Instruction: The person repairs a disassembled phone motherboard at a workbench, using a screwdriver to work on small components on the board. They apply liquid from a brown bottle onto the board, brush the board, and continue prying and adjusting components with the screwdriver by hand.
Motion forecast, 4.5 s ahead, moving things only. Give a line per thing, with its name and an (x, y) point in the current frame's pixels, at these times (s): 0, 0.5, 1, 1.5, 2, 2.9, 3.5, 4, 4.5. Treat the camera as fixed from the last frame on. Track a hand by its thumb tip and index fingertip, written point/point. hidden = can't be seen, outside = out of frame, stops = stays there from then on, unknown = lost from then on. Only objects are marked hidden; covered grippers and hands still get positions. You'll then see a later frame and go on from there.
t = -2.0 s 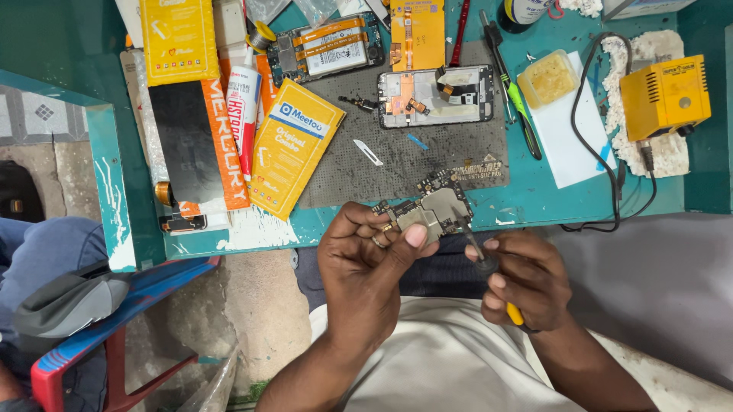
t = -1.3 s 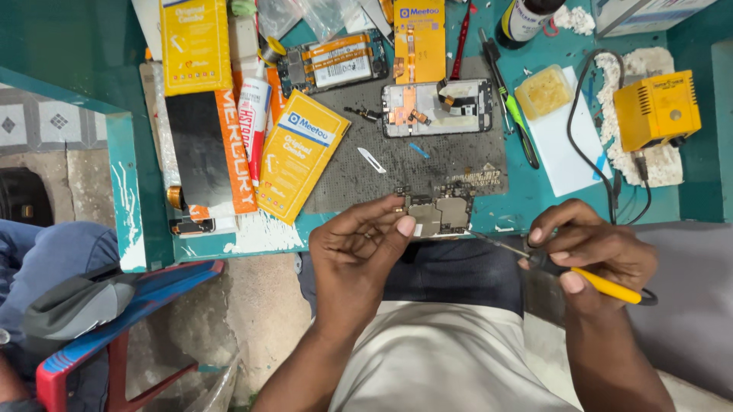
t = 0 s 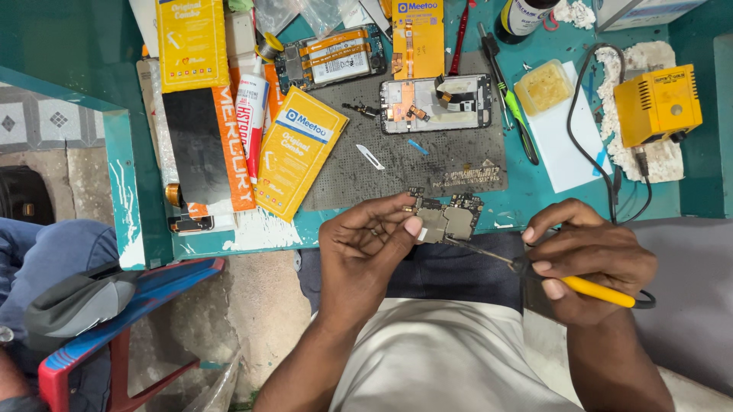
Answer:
phone motherboard with metal shields: (444, 219) (444, 217) (376, 223) (380, 234) (385, 233) (370, 218) (393, 172) (395, 166) (395, 166)
yellow-handled soldering iron: (547, 274) (534, 260) (673, 142) (678, 98) (684, 90) (697, 76) stops
small phone circuit board: (464, 174) (464, 174) (464, 174) (464, 174) (464, 174) (468, 173) (440, 176) (418, 178) (417, 196)
brown bottle: (523, 15) (523, 15) (523, 15) (523, 15) (523, 15) (523, 15) (523, 15) (523, 15) outside
left hand: (415, 226)/(411, 199) (414, 226)/(410, 201) (368, 239)/(354, 214) (369, 249)/(358, 230) (371, 248)/(362, 230) (360, 233)/(348, 212) (386, 185)/(364, 146) (410, 181)/(409, 167) (399, 199)/(403, 188)
right hand: (542, 279)/(544, 262) (529, 268)/(533, 250) (702, 177)/(675, 157) (698, 133)/(677, 110) (702, 124)/(671, 104) (474, 167)/(485, 173) (426, 125)/(421, 114) (442, 174)/(470, 162) (499, 11)/outside

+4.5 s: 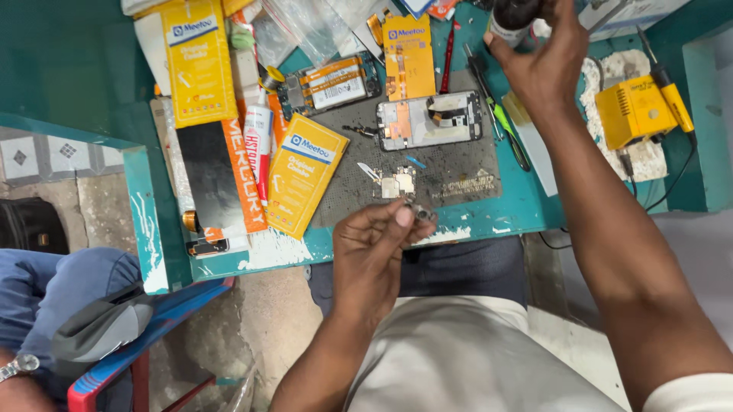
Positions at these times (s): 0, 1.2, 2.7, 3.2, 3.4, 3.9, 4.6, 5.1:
small phone circuit board: (419, 212) (440, 244) (429, 225) (430, 223) (427, 221) (406, 232) (397, 233) (419, 224)
brown bottle: (512, 21) (540, 136) (542, 139) (536, 140) (536, 137) (505, 24) (498, 47) (498, 47)
green and black toothbrush: (499, 114) (499, 114) (499, 114) (499, 114) (499, 114) (499, 114) (484, 76) (476, 215)
left hand: (403, 216)/(406, 206) (426, 249)/(429, 240) (411, 228)/(414, 223) (411, 226)/(414, 221) (408, 223)/(411, 218) (390, 236)/(395, 230) (383, 236)/(387, 229) (406, 231)/(403, 221)
right hand: (483, 35)/outside (505, 172)/(490, 186) (507, 186)/(497, 200) (507, 186)/(492, 197) (512, 168)/(497, 180) (481, 34)/(522, 2) (484, 84)/(485, 69) (451, 211)/(453, 210)

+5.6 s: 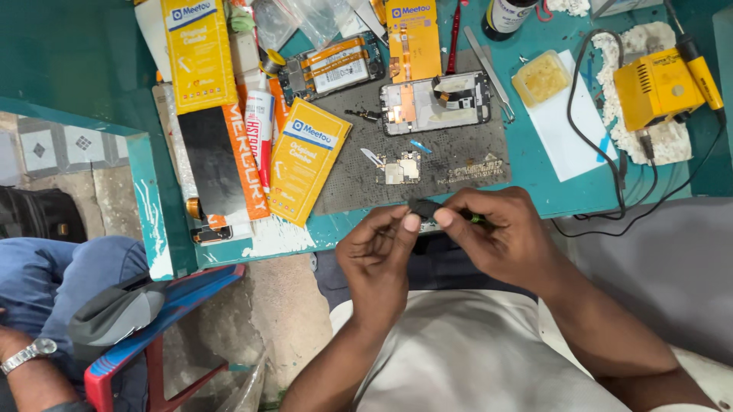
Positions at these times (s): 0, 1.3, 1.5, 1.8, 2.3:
green and black toothbrush: (472, 217) (540, 161) (541, 163) (556, 162) (569, 168)
left hand: (411, 221)/(405, 209) (425, 217)/(422, 205) stops
right hand: (443, 214)/(451, 221) (453, 230)/(477, 217) (454, 233)/(478, 220) (457, 238)/(488, 227) (494, 195)/(518, 179)

